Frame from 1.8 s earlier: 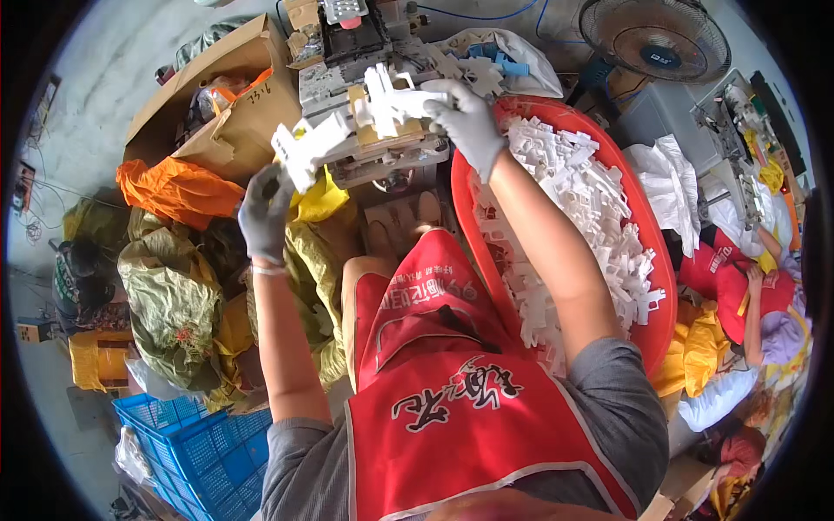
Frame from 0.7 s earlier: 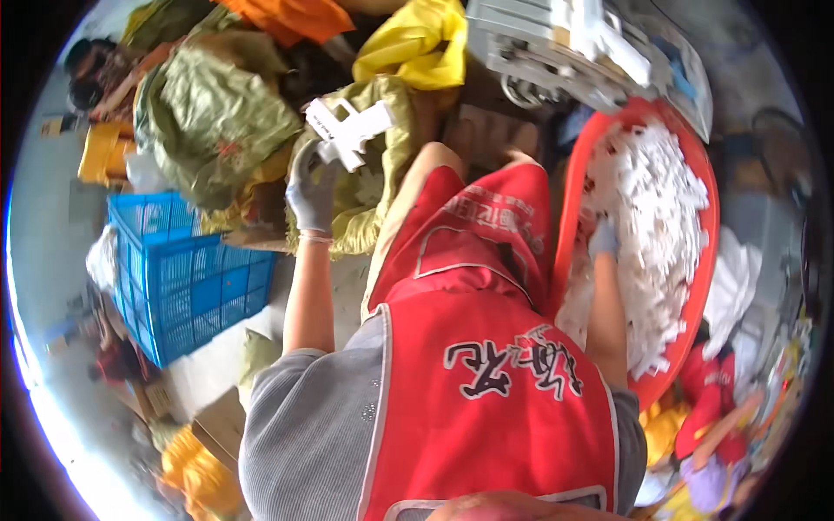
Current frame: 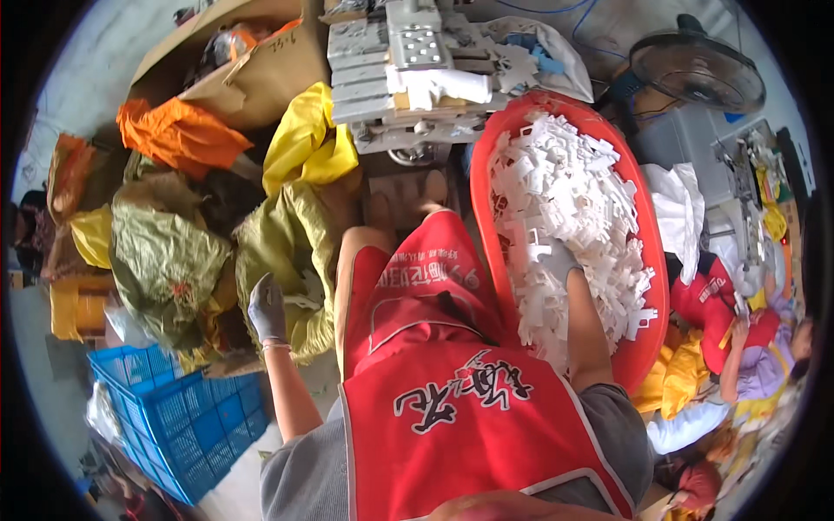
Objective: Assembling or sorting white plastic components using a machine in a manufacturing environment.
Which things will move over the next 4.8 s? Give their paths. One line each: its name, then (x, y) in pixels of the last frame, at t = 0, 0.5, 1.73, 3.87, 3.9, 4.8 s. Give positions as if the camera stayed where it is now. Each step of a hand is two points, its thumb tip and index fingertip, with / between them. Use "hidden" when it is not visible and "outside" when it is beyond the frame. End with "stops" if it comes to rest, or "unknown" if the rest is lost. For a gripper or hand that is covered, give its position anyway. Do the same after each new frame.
white plastic toy gun shell: (434, 86) (434, 86) (287, 261) hidden hidden hidden
white plastic toy gun shell: (538, 250) (543, 227) (413, 63) (290, 172) (283, 187) hidden
left hand: (275, 283)/(270, 273) (359, 106)/(357, 82) (270, 281)/(265, 275) (274, 200)/(264, 187) (268, 215)/(260, 204) (307, 272)/(305, 263)
right hand: (541, 254)/(543, 241) (562, 243)/(564, 223) (548, 205)/(548, 197) (480, 95)/(471, 64) (477, 93)/(467, 63) (558, 265)/(557, 252)

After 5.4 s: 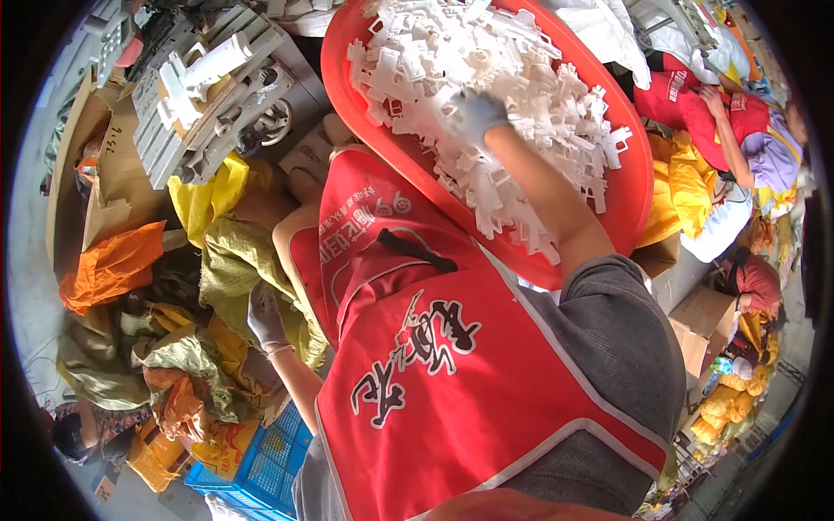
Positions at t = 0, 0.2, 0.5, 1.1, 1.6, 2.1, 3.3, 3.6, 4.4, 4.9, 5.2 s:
white plastic toy gun shell: (198, 77) (198, 77) (198, 77) (198, 77) (163, 219) (249, 299) hidden hidden hidden hidden hidden
white plastic toy gun shell: hidden hidden hidden (440, 79) (181, 67) (182, 90) (182, 90) (182, 90) (146, 161) (161, 276) (181, 300)
white plastic toy gun shell: hidden hidden hidden hidden hidden hidden (461, 125) (438, 110) (289, 33) (196, 73) (196, 80)
left hand: (265, 290)/(261, 282) (265, 285)/(260, 276) (256, 265)/(251, 255) (175, 124)/(161, 103) (174, 252)/(163, 246) (245, 319)/(239, 317) (230, 273)/(226, 264) (161, 208)/(149, 194) (170, 196)/(145, 185) (202, 285)/(171, 285) (221, 297)/(192, 300)
right hand: (455, 119)/(455, 95) (430, 132)/(435, 111) (435, 122)/(423, 105) (451, 95)/(447, 59) (251, 52)/(217, 34) (327, 44)/(316, 25) (479, 128)/(470, 111) (466, 117)/(456, 98) (356, 38)/(343, 9) (252, 42)/(229, 27) (319, 53)/(306, 35)

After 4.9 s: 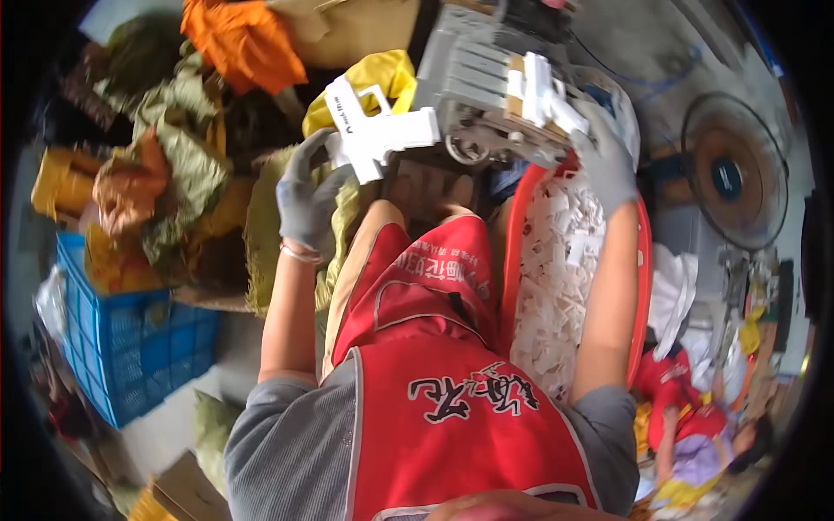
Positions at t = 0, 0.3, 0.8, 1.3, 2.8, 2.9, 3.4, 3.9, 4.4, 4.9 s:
white plastic toy gun shell: (374, 130) (350, 161) hidden hidden hidden hidden hidden hidden hidden hidden
white plastic toy gun shell: (547, 98) (541, 99) (541, 99) (541, 99) (530, 74) (468, 61) (313, 182) hidden hidden hidden
white plastic toy gun shell: hidden hidden hidden hidden (623, 150) (588, 112) (550, 98) stops
left hand: (343, 171)/(325, 136) (341, 197)/(315, 165) (273, 246)/(268, 232) (375, 220)/(379, 208) (477, 79)/(479, 52) (420, 83)/(417, 57) (284, 206)/(278, 190) (323, 219)/(325, 211) (326, 239)/(326, 230) (340, 235)/(344, 227)
right hand: (578, 132)/(579, 106) (586, 182)/(588, 163) (580, 289)/(583, 284) (538, 316)/(546, 299) (609, 182)/(621, 156) (582, 149)/(596, 118) (576, 137)/(583, 110) (542, 290)/(547, 273) (560, 278)/(568, 260) (550, 295)/(557, 280)

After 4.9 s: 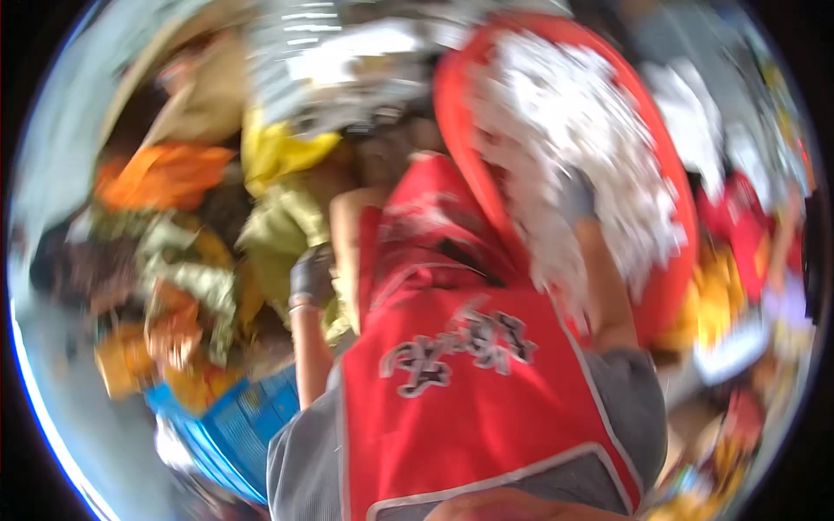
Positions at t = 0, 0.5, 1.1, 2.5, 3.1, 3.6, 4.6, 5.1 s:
white plastic toy gun shell: (349, 55) (349, 55) (349, 55) (254, 214) hidden hidden hidden hidden
white plastic toy gun shell: hidden hidden (530, 160) (352, 43) (373, 35) (373, 35) (285, 68) (263, 241)
white plastic toy gun shell: hidden hidden hidden hidden hidden hidden (439, 23) (349, 35)
left hand: (326, 258)/(327, 247) (337, 262)/(333, 254) (326, 250)/(324, 240) (253, 244)/(247, 235) (319, 260)/(320, 255) (323, 257)/(320, 248) (262, 120)/(246, 102) (266, 266)/(259, 259)
right hand: (558, 189)/(556, 170) (544, 204)/(539, 177) (548, 179)/(540, 155) (402, 46)/(378, 25) (556, 174)/(559, 156) (562, 187)/(559, 160) (469, 55)/(460, 20) (422, 42)/(403, 15)

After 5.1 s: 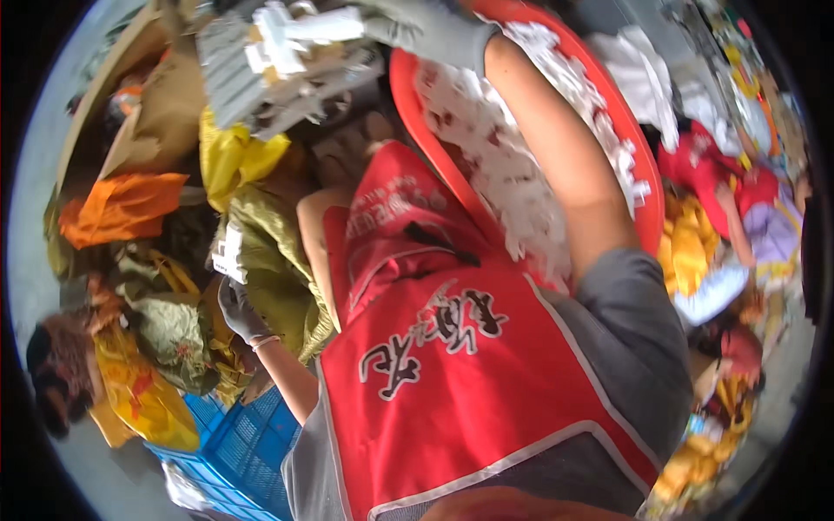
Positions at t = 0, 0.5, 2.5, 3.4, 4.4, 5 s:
white plastic toy gun shell: (297, 35) (276, 40) (230, 254) hidden hidden hidden
white plastic toy gun shell: hidden hidden (299, 29) (304, 33) (304, 33) (206, 238)
white plastic toy gun shell: hidden hidden hidden hidden (504, 108) (296, 36)
left hand: (237, 279)/(230, 274) (266, 269)/(259, 261) (234, 283)/(225, 277) (275, 264)/(270, 253) (270, 64)/(254, 40) (213, 269)/(198, 263)
right hand: (378, 26)/(358, 2) (473, 160)/(468, 147) (384, 45)/(371, 15) (508, 201)/(515, 180) (513, 133)/(510, 103) (345, 36)/(312, 16)

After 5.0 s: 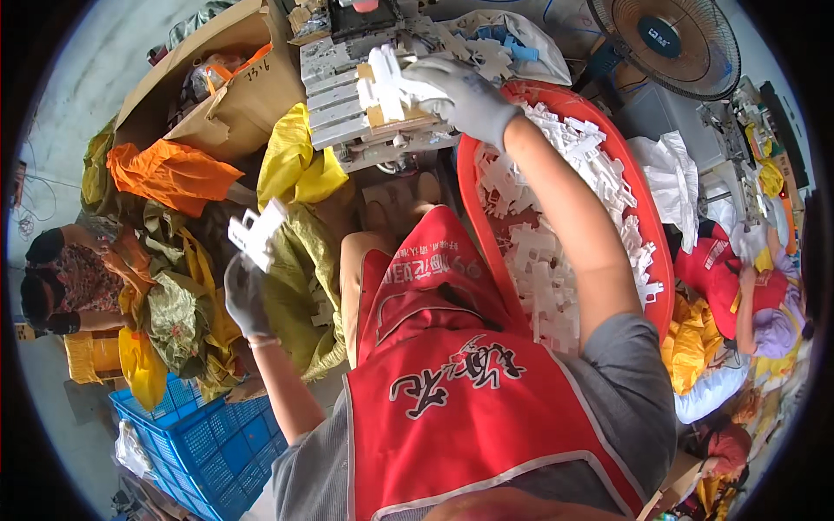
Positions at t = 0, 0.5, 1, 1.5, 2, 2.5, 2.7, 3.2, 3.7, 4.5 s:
white plastic toy gun shell: (395, 86) (405, 87) (405, 87) (405, 87) (405, 87) (395, 80) (325, 101) (272, 257) hidden hidden
white plastic toy gun shell: hidden hidden hidden hidden (537, 193) (521, 119) (446, 85) (401, 86) stops
left hand: (253, 265)/(239, 255) (290, 292)/(286, 285) (318, 274)/(315, 265) (308, 253)/(307, 242) (351, 111)/(344, 85) (356, 102)/(344, 77) (297, 142)/(283, 123) (265, 285)/(258, 278) (288, 278)/(284, 271) (301, 257)/(299, 248)
right hand: (432, 98)/(411, 72) (534, 206)/(532, 189) (534, 255)/(543, 238) (546, 253)/(549, 234) (549, 216)/(550, 193) (546, 160)/(546, 133) (484, 119)/(483, 87) (484, 106)/(479, 80) (520, 257)/(520, 243) (569, 268)/(565, 245)

